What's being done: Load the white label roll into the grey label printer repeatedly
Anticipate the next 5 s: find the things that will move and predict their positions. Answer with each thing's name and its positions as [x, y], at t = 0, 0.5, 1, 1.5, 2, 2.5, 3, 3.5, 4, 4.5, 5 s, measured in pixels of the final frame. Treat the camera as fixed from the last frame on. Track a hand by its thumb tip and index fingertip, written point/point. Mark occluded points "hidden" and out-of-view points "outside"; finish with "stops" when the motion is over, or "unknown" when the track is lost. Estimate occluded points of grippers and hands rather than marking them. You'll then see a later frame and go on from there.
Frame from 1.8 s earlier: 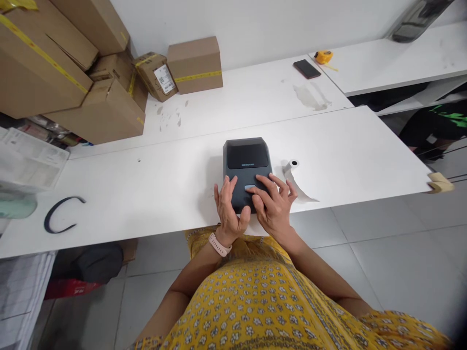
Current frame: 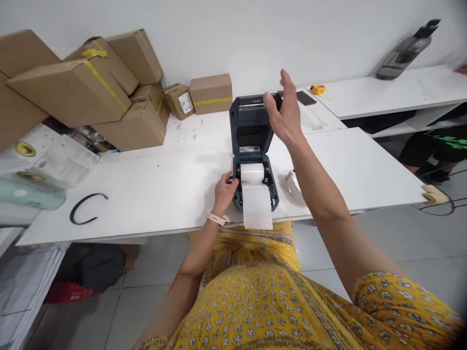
large white label roll: [252, 173] [250, 175] [283, 162] [283, 152] [279, 157] stops
small white label roll: [292, 179] [292, 179] [292, 179] [292, 179] [292, 179] [320, 164] [253, 183] stops
left hand: [236, 179]/[232, 173] [237, 181]/[238, 179] [237, 180]/[237, 179] [236, 180]/[238, 180] [236, 180]/[237, 180] [236, 180]/[238, 180] [237, 180]/[239, 178] [240, 178]/[234, 166] [244, 213]/[260, 195] [258, 217]/[263, 216] [258, 221]/[262, 222]
right hand: [269, 101]/[276, 74] [248, 182]/[240, 163] [285, 175]/[267, 149] [284, 157]/[281, 142] [294, 163]/[291, 151] [318, 158]/[310, 154] [249, 184]/[247, 179] [248, 180]/[244, 179] [248, 179]/[244, 180] [250, 180]/[245, 181] [266, 90]/[261, 75]

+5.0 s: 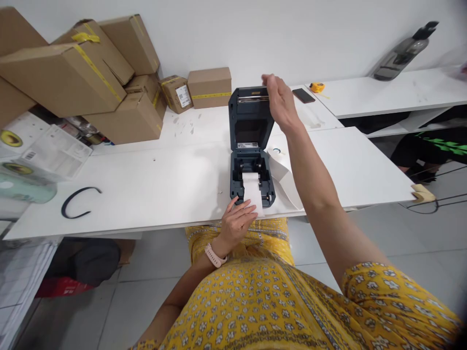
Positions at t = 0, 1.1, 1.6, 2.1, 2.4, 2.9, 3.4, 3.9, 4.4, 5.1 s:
grey label printer: [251, 152] [252, 173] [253, 171] [253, 173] [254, 173] [252, 173] [255, 169] [253, 155] stops
left hand: [255, 216]/[259, 217] [252, 209]/[248, 194] [251, 208]/[248, 194] [258, 210]/[253, 225] [257, 213]/[251, 226] [226, 205]/[232, 210] [225, 190]/[225, 172] [236, 180]/[232, 167] [241, 175]/[234, 165] [235, 177]/[237, 165]
right hand: [267, 83]/[262, 67] [274, 202]/[260, 187] [274, 200]/[259, 189] [275, 196]/[261, 188] [271, 194]/[258, 186] [259, 188]/[252, 184] [278, 182]/[283, 153] [277, 105]/[297, 69] [254, 172]/[245, 163] [264, 151]/[259, 150]

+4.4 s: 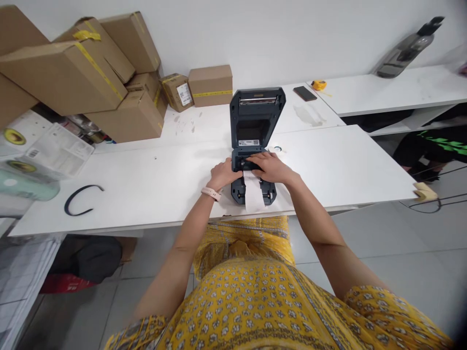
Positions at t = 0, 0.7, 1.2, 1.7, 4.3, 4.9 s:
large white label roll: [277, 151] [277, 151] [277, 151] [277, 151] [270, 146] [248, 167]
small white label roll: [251, 174] [249, 168] [248, 167] [383, 174] [287, 170] [287, 170]
right hand: [255, 170]/[246, 161] [265, 148]/[260, 148] [252, 169]/[250, 167] [392, 184]/[343, 175] [263, 162]/[258, 143] [244, 175]/[242, 162]

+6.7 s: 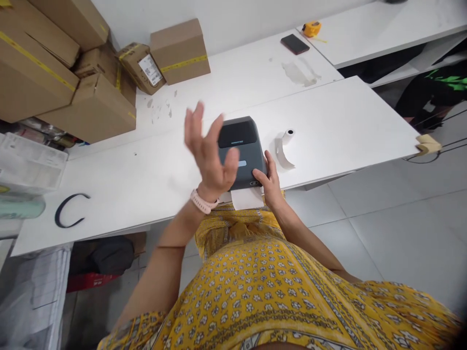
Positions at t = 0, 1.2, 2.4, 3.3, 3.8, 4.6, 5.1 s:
left hand: [237, 150]/[226, 129] [220, 191]/[227, 200] [230, 185]/[215, 168] [228, 194]/[215, 177] [218, 179]/[215, 164] [211, 179]/[216, 167] [214, 177]/[217, 167]
right hand: [253, 171]/[265, 150] [257, 174]/[250, 155] [247, 168]/[238, 166] [263, 185]/[266, 162] [265, 171]/[263, 154] [277, 167]/[263, 157] [275, 166]/[262, 157]

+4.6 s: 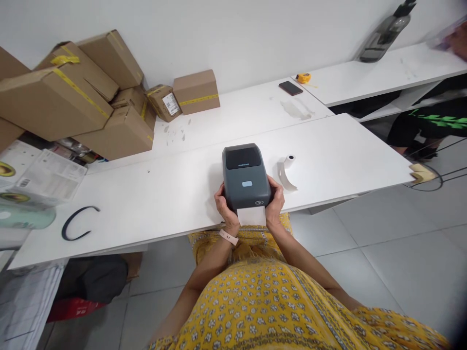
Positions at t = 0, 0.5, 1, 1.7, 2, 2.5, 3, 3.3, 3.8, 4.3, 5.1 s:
grey label printer: [245, 176] [245, 176] [247, 170] [242, 153] stops
large white label roll: hidden hidden [241, 175] [241, 175] [239, 173] [243, 166] [274, 145] [267, 151] stops
small white label roll: [289, 160] [289, 160] [289, 160] [289, 160] [289, 160] [289, 160] [289, 160] [289, 160] [289, 160] [290, 159] [235, 185]
left hand: [219, 197]/[224, 186] [222, 195]/[225, 185] [224, 192]/[217, 180] [228, 192]/[220, 182] [228, 178]/[223, 170] stops
right hand: [281, 188]/[268, 178] [279, 187]/[267, 178] [276, 172]/[269, 146] [257, 112]/[255, 94] [240, 176]/[233, 161] [255, 178]/[235, 149] [276, 151]/[270, 134] [270, 161]/[263, 145] [278, 153]/[272, 141] [288, 160]/[289, 155] [239, 178]/[235, 174]

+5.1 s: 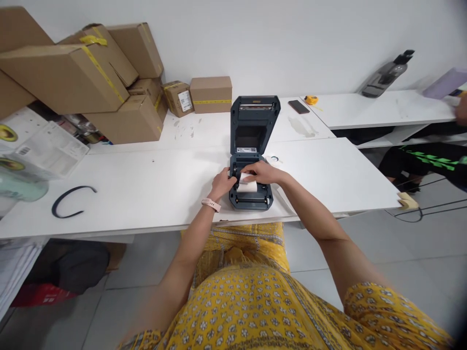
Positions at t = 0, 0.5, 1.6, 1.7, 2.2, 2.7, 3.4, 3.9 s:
grey label printer: [252, 156] [252, 154] [252, 153] [252, 154] [253, 172] [251, 177] stops
left hand: [233, 178]/[232, 170] [241, 187]/[244, 176] [251, 207]/[253, 209] [250, 209]/[253, 212] [246, 216]/[252, 217] [239, 193]/[232, 179] [240, 197]/[232, 186] [262, 209]/[255, 222]
right hand: [244, 179]/[240, 175] [248, 180]/[244, 178] [279, 93]/[274, 86] [283, 82]/[266, 88] [267, 178]/[257, 171] [263, 188]/[269, 176] [265, 189]/[275, 173] [267, 189]/[265, 178]

